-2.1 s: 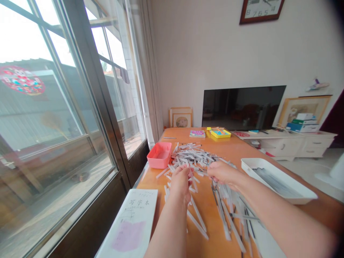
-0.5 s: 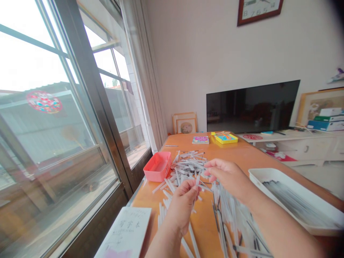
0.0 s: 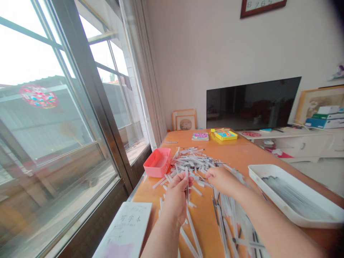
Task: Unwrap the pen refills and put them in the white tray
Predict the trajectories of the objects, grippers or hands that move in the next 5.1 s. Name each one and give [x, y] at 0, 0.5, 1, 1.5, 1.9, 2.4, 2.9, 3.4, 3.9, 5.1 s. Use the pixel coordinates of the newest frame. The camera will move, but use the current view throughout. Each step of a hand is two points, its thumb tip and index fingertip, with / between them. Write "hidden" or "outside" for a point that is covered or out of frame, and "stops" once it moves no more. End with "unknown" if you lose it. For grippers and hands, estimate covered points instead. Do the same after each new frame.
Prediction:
translucent pen barrel: [187, 179] [184, 180] [190, 181] [202, 183] [204, 184] stops
small pen tip: hidden hidden [202, 169] [209, 173] [208, 176] [209, 179] [210, 181] hidden hidden hidden
left hand: [190, 178]/[190, 177] [187, 177]/[187, 178] [193, 180]/[193, 180] [205, 187]/[205, 187] [207, 188]/[207, 189] [209, 192]/[208, 191] stops
right hand: [210, 180]/[208, 182] [205, 181]/[202, 182] [204, 172]/[204, 173] [211, 174]/[210, 174] [211, 176]/[209, 176] [213, 181]/[210, 181] [211, 179]/[213, 185] [209, 177]/[215, 184] [207, 176]/[217, 184] [209, 174]/[216, 184]

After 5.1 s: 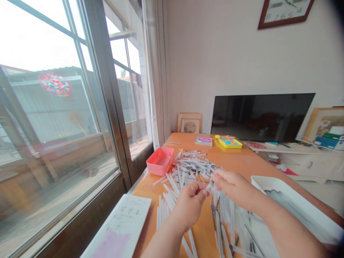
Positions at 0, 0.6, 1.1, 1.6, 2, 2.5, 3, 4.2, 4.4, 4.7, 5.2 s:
translucent pen barrel: [208, 188] [208, 187] [208, 185] [179, 171] [177, 173] [177, 173] [180, 177] [198, 185] stops
left hand: [211, 192]/[211, 195] [212, 191]/[211, 193] [211, 193]/[210, 200] [186, 174]/[185, 178] [182, 173]/[181, 175] [183, 173]/[181, 176] [183, 173]/[182, 177] [195, 177]/[192, 184] [195, 176]/[192, 183] [196, 177]/[194, 182] [196, 177]/[196, 183]
right hand: [213, 177]/[218, 188] [211, 176]/[216, 187] [211, 172]/[216, 182] [214, 180]/[214, 184] [206, 188]/[203, 190] [205, 193]/[203, 193] [204, 196]/[204, 197] [205, 194]/[201, 196] [206, 194]/[201, 195] [208, 193]/[203, 196] [208, 193]/[204, 194]

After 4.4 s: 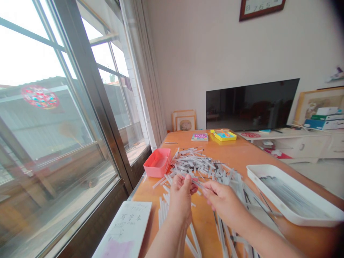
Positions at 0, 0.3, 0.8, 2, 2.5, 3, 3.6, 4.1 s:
translucent pen barrel: [196, 183] [197, 183] [196, 182] [233, 159] hidden hidden hidden hidden
left hand: [190, 175]/[189, 181] [191, 175]/[190, 180] [191, 175]/[192, 181] [195, 176]/[194, 176] [189, 173]/[188, 175] [183, 172]/[182, 174] [173, 171]/[172, 173] [169, 172]/[168, 173]
right hand: [203, 190]/[199, 192] [205, 189]/[201, 192] [205, 189]/[201, 190] [242, 171]/[242, 174] unknown

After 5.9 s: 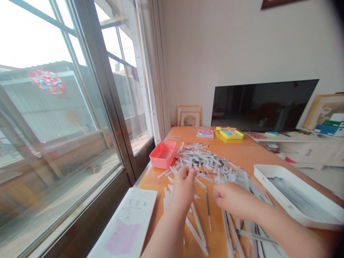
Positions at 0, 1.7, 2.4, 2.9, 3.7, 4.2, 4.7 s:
translucent pen barrel: [190, 165] [191, 181] [201, 187] [203, 183] [212, 177] [194, 166] [183, 163]
thin black pen refill: [209, 208] hidden [208, 180] [222, 167] [224, 162] hidden hidden
left hand: [194, 169]/[196, 175] [194, 170]/[194, 172] [203, 176]/[206, 176] [208, 176]/[210, 178] [219, 183]/[218, 186] [201, 170]/[200, 169] [188, 164]/[188, 164]

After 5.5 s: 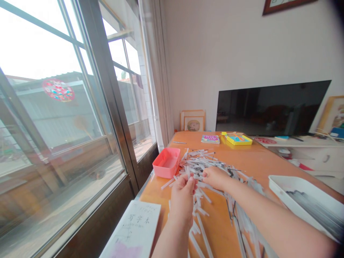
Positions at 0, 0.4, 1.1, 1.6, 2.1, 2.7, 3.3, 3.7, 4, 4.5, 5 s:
translucent pen barrel: [189, 175] [189, 175] [196, 179] [195, 180] [196, 179] [228, 191] [227, 192] [229, 193] [232, 195] [235, 196] [232, 193]
small pen tip: hidden hidden hidden hidden hidden [237, 181] [232, 184] [233, 187] [234, 189] hidden hidden
left hand: [196, 177]/[196, 176] [196, 179]/[197, 178] [202, 181]/[202, 180] [202, 181]/[202, 180] [202, 182]/[204, 181] [237, 201]/[239, 206] [238, 202]/[238, 211] [240, 203]/[238, 210] [242, 205]/[240, 215] [245, 205]/[245, 217] [239, 201]/[239, 209]
right hand: [205, 180]/[205, 179] [206, 182]/[208, 182] [224, 195]/[225, 196] [217, 183]/[217, 185] [215, 185]/[215, 186] [238, 183]/[238, 182] [236, 186]/[235, 186] [238, 190]/[235, 189] [239, 191]/[235, 190] [238, 187]/[242, 193] [234, 181]/[243, 193]

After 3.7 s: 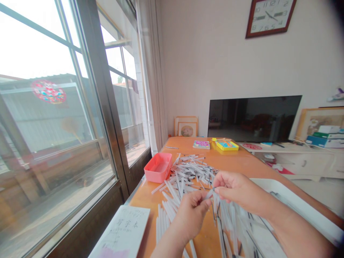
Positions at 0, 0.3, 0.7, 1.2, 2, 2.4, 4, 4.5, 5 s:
translucent pen barrel: [210, 194] [211, 195] [215, 197] [212, 194] [210, 186] [212, 184] [214, 185] [215, 193] [212, 191]
left hand: [217, 202]/[217, 209] [218, 203]/[218, 214] [221, 204]/[222, 215] [218, 201]/[218, 209] [217, 196]/[217, 201] [220, 189]/[221, 189] [220, 189]/[218, 193] [218, 184]/[222, 195] [219, 185]/[216, 193]
right hand: [218, 191]/[216, 191] [218, 192]/[216, 191] [218, 189]/[221, 194] [214, 183]/[222, 194] [210, 180]/[220, 190] [215, 175]/[219, 184] [215, 173]/[215, 183] [219, 172]/[214, 180] [216, 171]/[215, 182]

